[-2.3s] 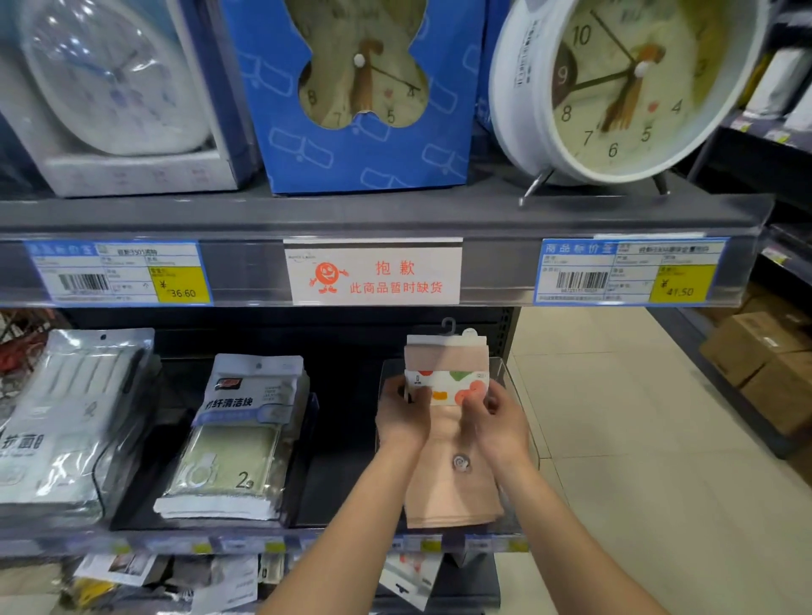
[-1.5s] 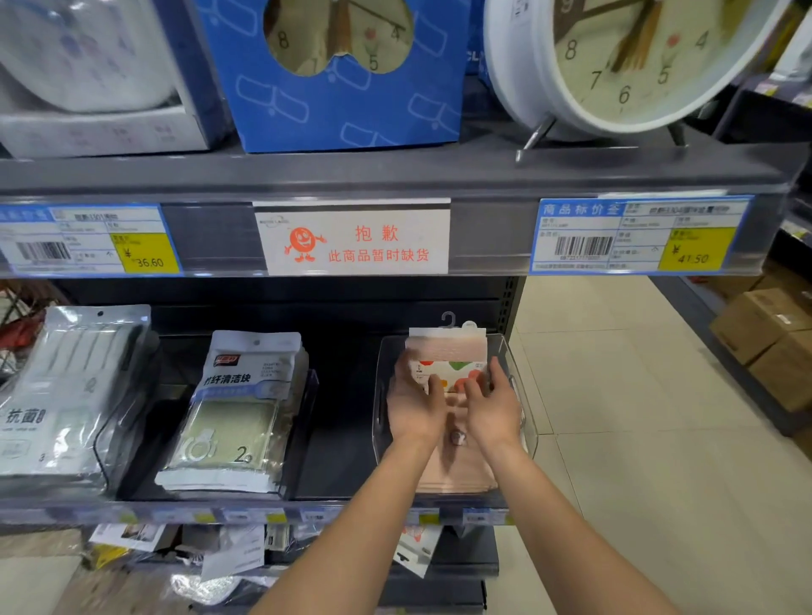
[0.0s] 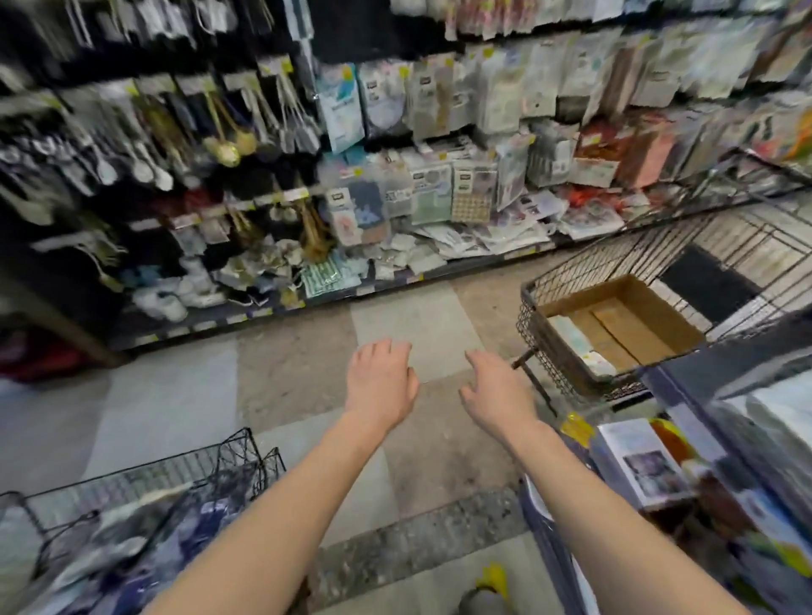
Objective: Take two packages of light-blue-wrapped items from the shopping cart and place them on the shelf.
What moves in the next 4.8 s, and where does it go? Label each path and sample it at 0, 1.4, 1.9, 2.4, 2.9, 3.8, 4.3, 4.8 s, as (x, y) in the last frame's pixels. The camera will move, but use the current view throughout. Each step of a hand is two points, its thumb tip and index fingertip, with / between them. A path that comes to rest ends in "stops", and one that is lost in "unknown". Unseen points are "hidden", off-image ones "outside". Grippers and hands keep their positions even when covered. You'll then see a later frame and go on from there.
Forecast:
light-blue cloth pack: (580, 345) (580, 345) (580, 345) (580, 345) (580, 345) (579, 343) (584, 340) (633, 327)
left hand: (407, 380)/(400, 368) (521, 164)/(522, 166) (635, 192)/(640, 197) (655, 241)/(662, 251) (647, 280)/(656, 291) (589, 358)/(602, 359) (596, 353)/(602, 351) (648, 323)/(653, 332)
right hand: (468, 386)/(471, 360) (557, 182)/(569, 181) (634, 229)/(646, 248) (627, 264)/(634, 284) (597, 293)/(604, 313) (584, 340)/(590, 352) (591, 336)/(593, 349) (589, 353)/(583, 369)

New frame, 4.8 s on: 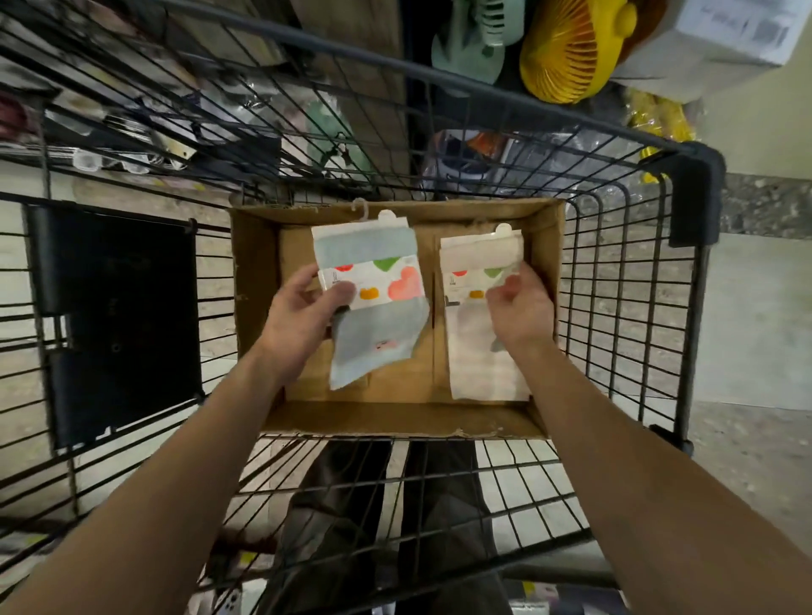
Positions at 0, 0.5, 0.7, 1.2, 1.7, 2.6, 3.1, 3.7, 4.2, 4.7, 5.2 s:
light-blue cloth pack: (373, 298) (340, 289) (340, 293) (218, 335) hidden hidden hidden hidden hidden hidden hidden
pale pink cloth pack: (483, 317) (467, 323) (462, 319) (539, 294) hidden hidden hidden hidden hidden hidden hidden
left hand: (351, 284)/(343, 266) (316, 285)/(314, 268) (309, 291)/(305, 279) (170, 337)/(143, 297) unknown
right hand: (495, 288)/(503, 270) (476, 298)/(503, 278) (473, 296)/(486, 279) (572, 342)/(618, 272) unknown

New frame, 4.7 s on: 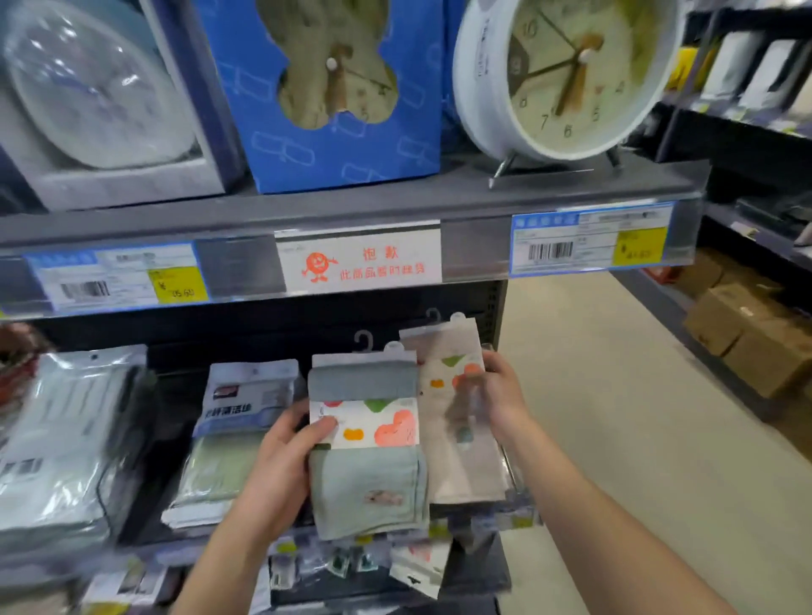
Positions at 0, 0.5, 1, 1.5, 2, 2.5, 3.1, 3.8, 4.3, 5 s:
light-blue cloth pack: (367, 444) (392, 408) (431, 409) (450, 409) (455, 421) (446, 424) (449, 424) (461, 406) (455, 413) (450, 397)
pale pink cloth pack: (453, 408) (468, 413) (489, 432) hidden hidden hidden hidden hidden hidden hidden
left hand: (336, 423)/(335, 403) (356, 376)/(356, 351) (409, 369)/(405, 363) (426, 367)/(425, 360) (420, 374)/(417, 372) (416, 381)/(403, 384) (430, 378)/(419, 395) (444, 365)/(425, 359) (435, 370)/(414, 363) (427, 363)/(412, 349)
right hand: (469, 377)/(462, 365) (464, 381)/(463, 369) (492, 360)/(496, 341) (470, 369)/(472, 361) (463, 377)/(469, 376) (459, 388)/(467, 378) (455, 392)/(457, 386) (472, 369)/(478, 352) (463, 368)/(462, 354) (461, 367)/(461, 351)

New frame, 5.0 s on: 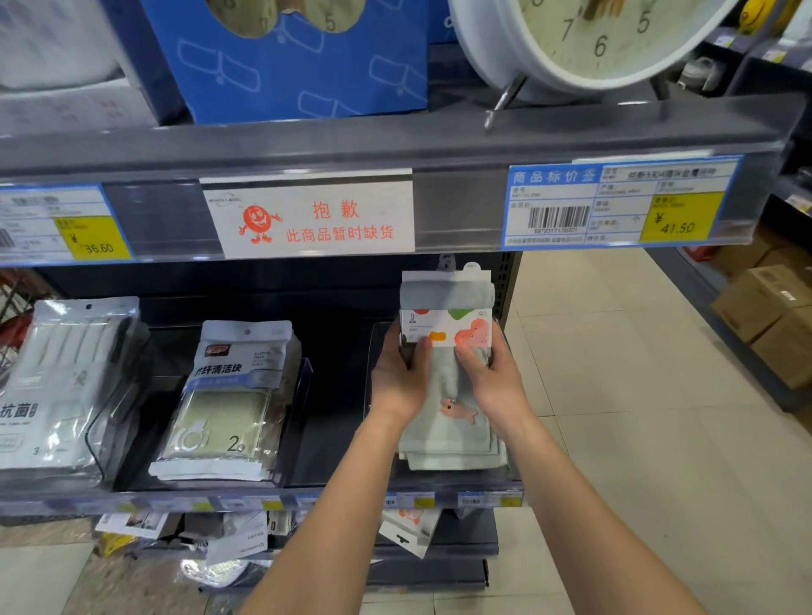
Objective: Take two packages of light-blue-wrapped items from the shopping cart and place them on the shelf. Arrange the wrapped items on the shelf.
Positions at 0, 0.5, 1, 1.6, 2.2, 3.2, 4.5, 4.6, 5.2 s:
green cleaning sponge packs: (228, 401) (228, 401) (228, 401) (228, 401) (225, 402) (240, 403) (248, 401) stops
left hand: (424, 336)/(410, 319) (423, 346)/(403, 326) (428, 346)/(400, 313) (308, 383)/(288, 353) (178, 395)/(173, 364) (209, 385)/(209, 361) (89, 385)/(97, 356) (60, 389)/(62, 362) (0, 396)/(1, 375)
right hand: (459, 342)/(461, 325) (453, 352)/(457, 332) (460, 349)/(474, 329) (343, 370)/(345, 332) (234, 385)/(273, 357) (245, 392)/(275, 370) (134, 384)/(160, 345) (104, 387)/(132, 346) (48, 384)/(83, 359)

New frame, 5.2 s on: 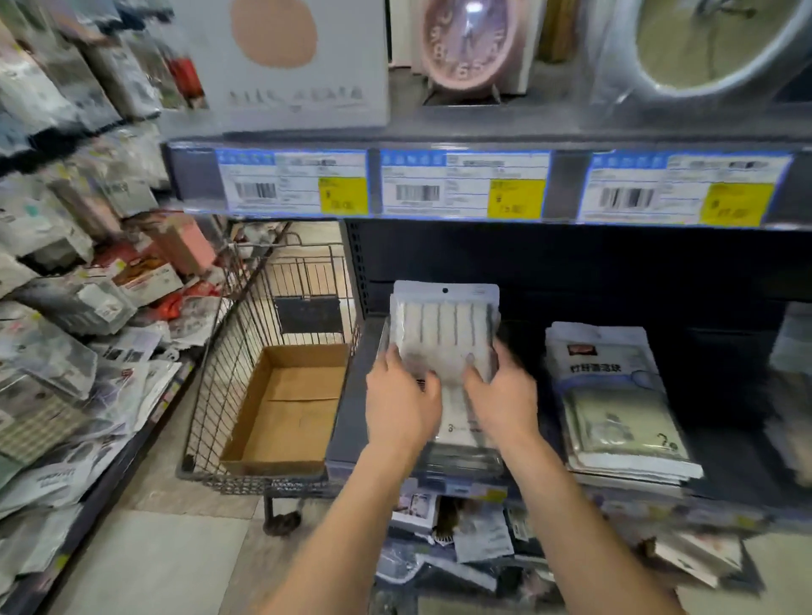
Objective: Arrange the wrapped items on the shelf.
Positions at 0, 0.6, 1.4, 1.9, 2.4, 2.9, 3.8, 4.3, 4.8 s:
white antibacterial cloth packs: (447, 370) (441, 367) (442, 363) (444, 364) (444, 364) (444, 364) (446, 346) (449, 358) (449, 364)
left hand: (429, 370)/(397, 349) (428, 363)/(411, 358) (428, 360)/(402, 338) (438, 365)/(400, 336) (430, 355)/(402, 341) (433, 361)/(407, 340) (434, 363)/(396, 323) (422, 353)/(400, 330) (427, 350)/(395, 318)
right hand: (468, 363)/(483, 342) (454, 369)/(489, 348) (452, 346)/(484, 330) (452, 351)/(494, 341) (448, 358)/(495, 353) (447, 361)/(486, 350) (463, 351)/(479, 339) (465, 364)/(484, 335) (465, 377)/(502, 323)

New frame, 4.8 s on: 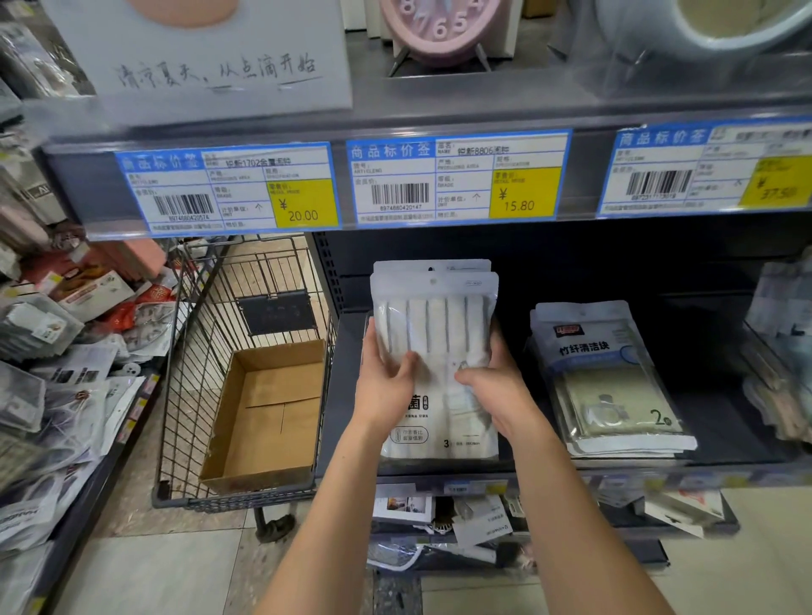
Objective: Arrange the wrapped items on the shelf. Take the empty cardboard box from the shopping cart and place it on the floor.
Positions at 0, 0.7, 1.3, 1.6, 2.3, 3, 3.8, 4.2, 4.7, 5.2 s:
left hand: (413, 350)/(374, 318) (412, 350)/(380, 330) (417, 353)/(369, 319) (424, 351)/(374, 312) (415, 353)/(392, 314) (364, 348)/(341, 314) outside outside (4, 394)/(14, 384) (126, 319)/(143, 313)
right hand: (456, 374)/(488, 312) (451, 364)/(479, 313) (453, 355)/(475, 325) (453, 351)/(479, 323) (457, 346)/(474, 318) (419, 346)/(429, 300) (47, 564)/(58, 529) outside (59, 391)/(77, 381) (155, 354)/(183, 345)

